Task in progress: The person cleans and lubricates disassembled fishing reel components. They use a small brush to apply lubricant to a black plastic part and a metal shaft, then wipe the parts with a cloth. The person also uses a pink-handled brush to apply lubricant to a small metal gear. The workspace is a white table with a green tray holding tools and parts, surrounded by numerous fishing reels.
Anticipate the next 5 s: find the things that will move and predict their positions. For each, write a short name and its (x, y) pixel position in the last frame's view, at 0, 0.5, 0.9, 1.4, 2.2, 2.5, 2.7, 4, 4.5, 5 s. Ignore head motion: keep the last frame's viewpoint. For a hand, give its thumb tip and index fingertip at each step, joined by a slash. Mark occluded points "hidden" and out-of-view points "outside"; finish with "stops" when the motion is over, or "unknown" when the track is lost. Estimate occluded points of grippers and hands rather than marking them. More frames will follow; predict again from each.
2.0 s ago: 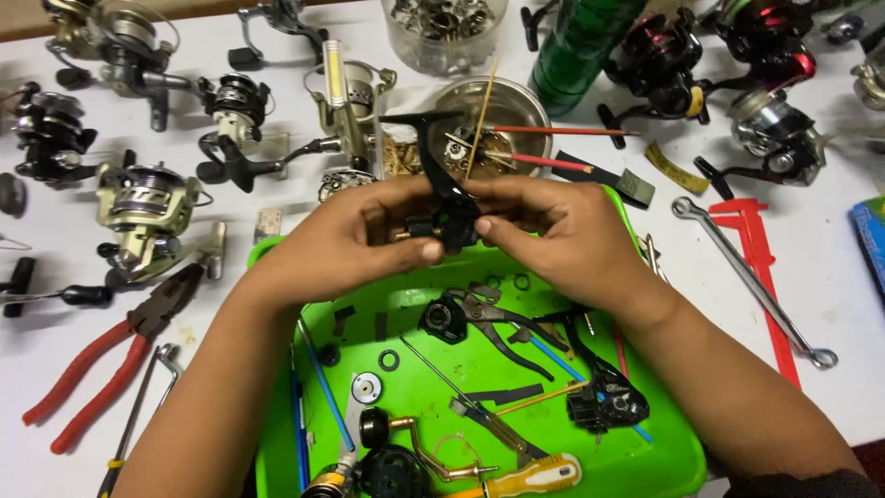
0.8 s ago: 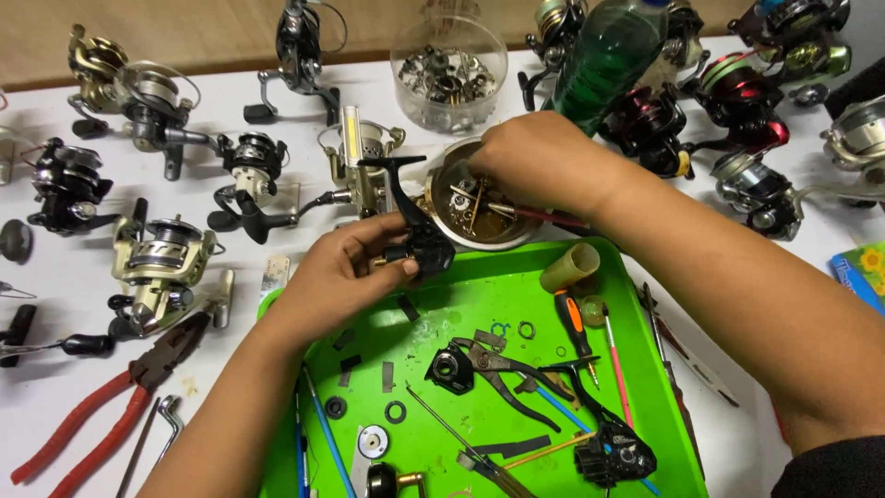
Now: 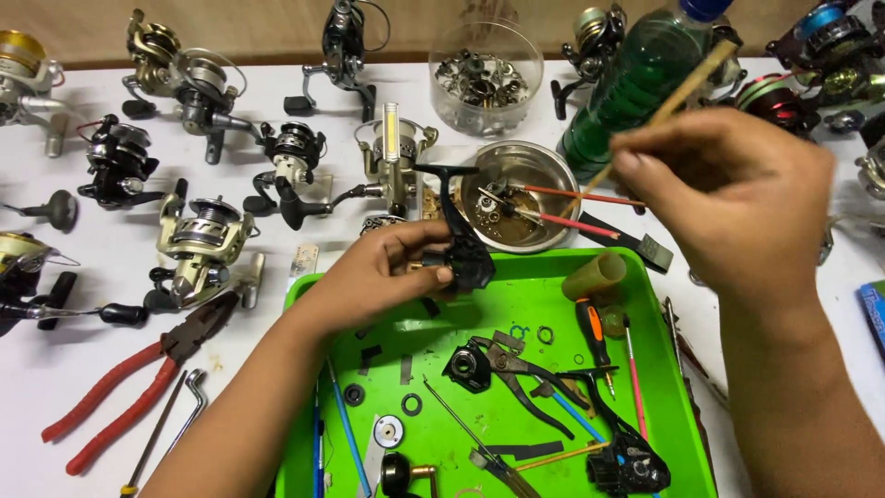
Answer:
black plastic reel body: (465, 252) (473, 263) (475, 265) (477, 269) (483, 276) (484, 280) (485, 282) (486, 289) stops
thin yellow wooden brush: (655, 122) (567, 217) (548, 235) (546, 260) (558, 253) (552, 231) (548, 232) (545, 229) (551, 223) (551, 221)
left hand: (446, 277)/(460, 238) (452, 289)/(467, 246) (454, 293)/(469, 242) (458, 297)/(476, 247) (459, 299)/(473, 239) (459, 299)/(475, 240) (458, 300)/(475, 242) (459, 301)/(485, 249) stops
right hand: (614, 151)/(629, 137) (551, 249)/(569, 222) (542, 259)/(561, 242) (529, 276)/(545, 267) (559, 274)/(583, 261) (562, 256)/(583, 244) (562, 257)/(580, 246) (570, 248)/(586, 236) (571, 241)/(589, 229) (570, 237)/(587, 228)

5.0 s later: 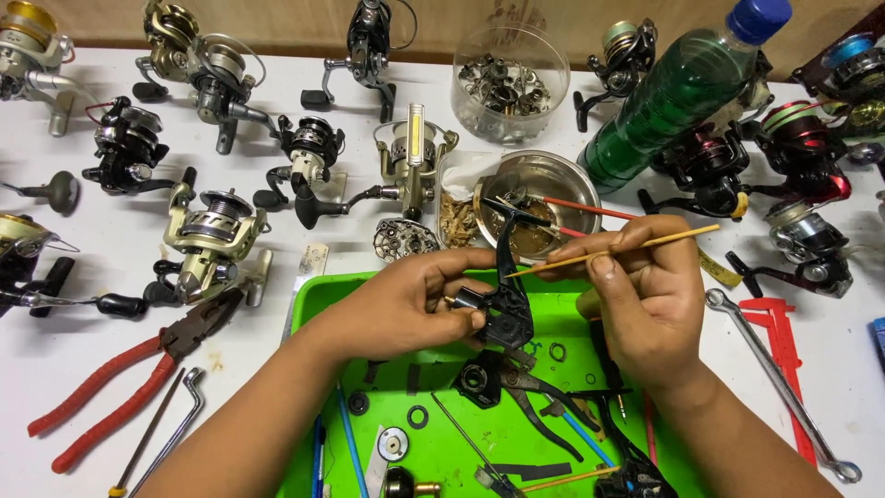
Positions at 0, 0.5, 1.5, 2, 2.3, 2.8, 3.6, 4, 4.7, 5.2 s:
black plastic reel body: (506, 306) (506, 304) (505, 295) (504, 295) (505, 296) (505, 296) (508, 295) (505, 292) (503, 290) (484, 253)
thin yellow wooden brush: (614, 252) (609, 252) (610, 296) (605, 295) (603, 289) (604, 289) (607, 286) (621, 287) (608, 300) (763, 261)
left hand: (475, 321)/(498, 264) (479, 321)/(499, 264) (483, 309)/(495, 251) (482, 306)/(495, 253) (484, 307)/(494, 253) (483, 310)/(496, 255) (483, 313)/(498, 253) (482, 312)/(493, 248) (481, 314)/(491, 248) (468, 276)/(461, 214)
right hand: (601, 260)/(620, 251) (598, 261)/(616, 250) (587, 302)/(613, 295) (585, 301)/(608, 295) (581, 296)/(605, 289) (583, 296)/(606, 290) (581, 293)/(605, 287) (597, 293)/(624, 288) (583, 307)/(600, 299) (743, 266)/(788, 237)

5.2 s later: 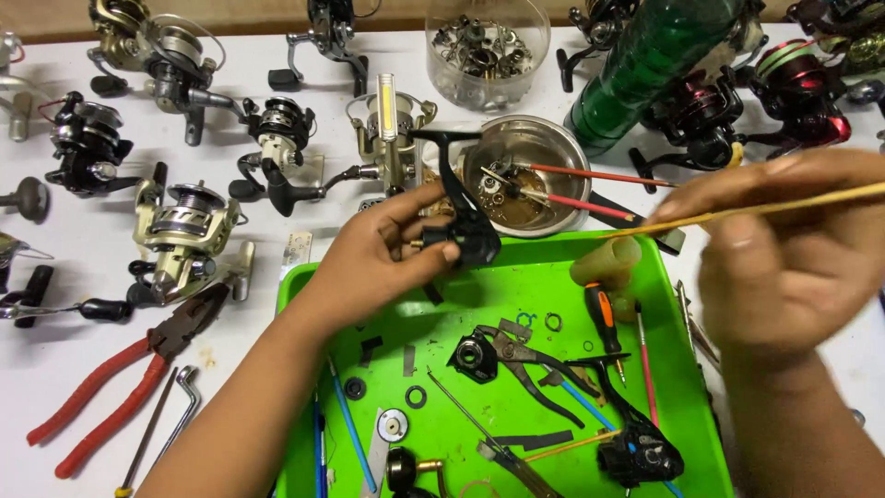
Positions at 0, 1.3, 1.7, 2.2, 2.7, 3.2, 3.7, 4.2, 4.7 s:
black plastic reel body: (469, 228) (386, 164) (408, 184) (423, 209) (425, 205) (433, 209) stops
thin yellow wooden brush: (754, 212) (532, 438) stops
stained crumpled cloth: (438, 194) (438, 194) (444, 201) (418, 176) (412, 194) (417, 196) (412, 197) (411, 198) (448, 211)
left hand: (453, 253)/(443, 189) (366, 180)/(353, 139) (393, 195)/(383, 142) (421, 216)/(414, 166) (409, 209)/(416, 164) (418, 215)/(425, 164) (409, 212)/(421, 164) stops
right hand: (733, 218)/(780, 184) (488, 201)/(468, 190) (461, 203)/(465, 198) (437, 198)/(432, 190) (434, 208)/(432, 207) (438, 184)/(441, 175) (432, 205)/(431, 185) (438, 216)/(435, 193) (443, 189)/(439, 183)

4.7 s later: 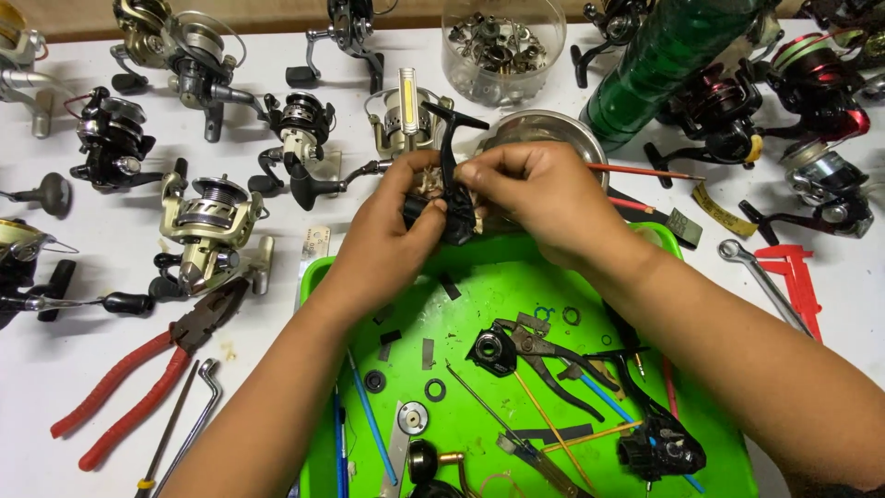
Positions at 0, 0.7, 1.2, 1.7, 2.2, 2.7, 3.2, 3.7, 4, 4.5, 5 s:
black plastic reel body: (454, 203) (455, 198) (443, 187) (477, 160) (481, 202) (502, 216) (412, 155) (412, 149) (428, 169) (416, 168) (428, 164)
stained crumpled cloth: (470, 201) (475, 199) (463, 198) (459, 199) (459, 199) (459, 199) (459, 199) (458, 204) (460, 204) (440, 206) (454, 204)
left hand: (431, 204)/(441, 156) (447, 219)/(439, 135) (453, 201)/(408, 113) (466, 204)/(446, 144) (509, 263)/(448, 119) (482, 234)/(493, 176) (388, 156)/(416, 138) (386, 160)/(409, 120) (416, 171)/(434, 127) (409, 169)/(423, 125) (414, 169)/(432, 126)
right hand: (463, 180)/(458, 175) (487, 194)/(475, 179) (480, 185)/(469, 168) (477, 175)/(478, 176) (510, 177)/(497, 158) (512, 200)/(487, 175) (490, 116)/(471, 91) (480, 196)/(461, 182) (450, 147)/(443, 137) (441, 173)/(424, 130) (468, 159)/(455, 141)

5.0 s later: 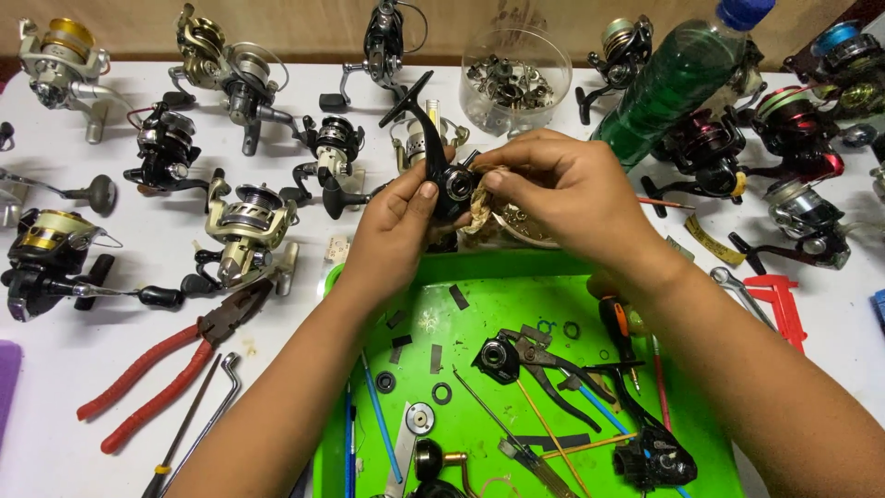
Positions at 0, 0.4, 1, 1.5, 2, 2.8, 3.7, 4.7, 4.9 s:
black plastic reel body: (448, 183) (449, 184) (450, 186) (457, 190) (450, 188) (457, 195) (461, 166) (474, 147) (465, 189)
stained crumpled cloth: (478, 210) (477, 222) (469, 237) (478, 220) (480, 194) (477, 237) (462, 227) (453, 236) (494, 201)
left hand: (436, 185)/(453, 150) (437, 188)/(453, 152) (444, 203)/(452, 177) (448, 208)/(457, 166) (441, 194)/(450, 155) (441, 204)/(454, 165) (451, 230)/(470, 177) (450, 231)/(463, 171) (454, 218)/(454, 158)
right hand: (486, 178)/(475, 163) (473, 189)/(469, 173) (475, 204)/(462, 196) (477, 171)/(473, 164) (467, 199)/(462, 138) (462, 202)/(458, 196) (461, 209)/(447, 202) (457, 213)/(445, 202) (513, 155)/(504, 131)

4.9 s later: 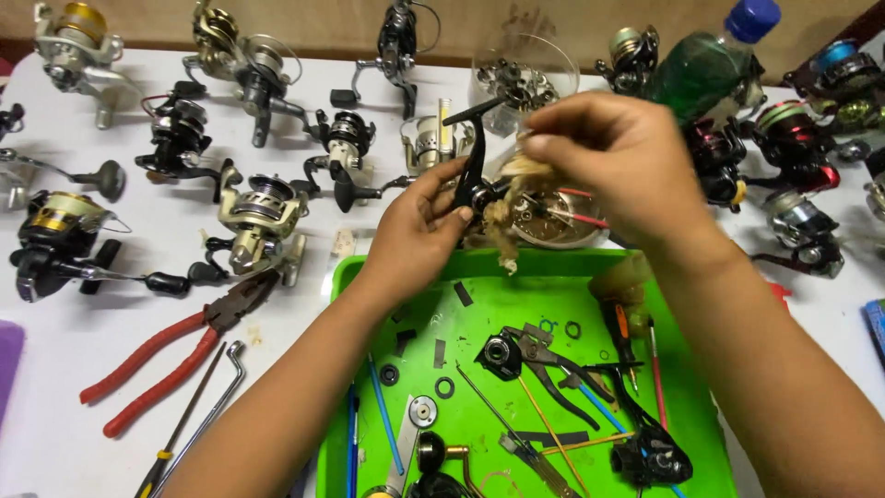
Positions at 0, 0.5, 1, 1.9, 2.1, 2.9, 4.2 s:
black plastic reel body: (476, 190) (465, 181) (461, 178) (396, 182) (390, 182) (469, 216) (566, 352)
stained crumpled cloth: (509, 201) (514, 201) (486, 223) (481, 220) (475, 231) (505, 236) (505, 236)
left hand: (464, 218)/(466, 159) (457, 206)/(450, 153) (458, 204)/(453, 149) (380, 157)/(385, 142) (379, 154)/(390, 141) (447, 190)/(483, 169) (564, 323)/(550, 267)
right hand: (528, 156)/(520, 133) (547, 174)/(542, 145) (500, 186)/(485, 175) (487, 195)/(483, 187) (478, 229)/(481, 225) (553, 298)/(536, 280) (564, 386)/(562, 339)

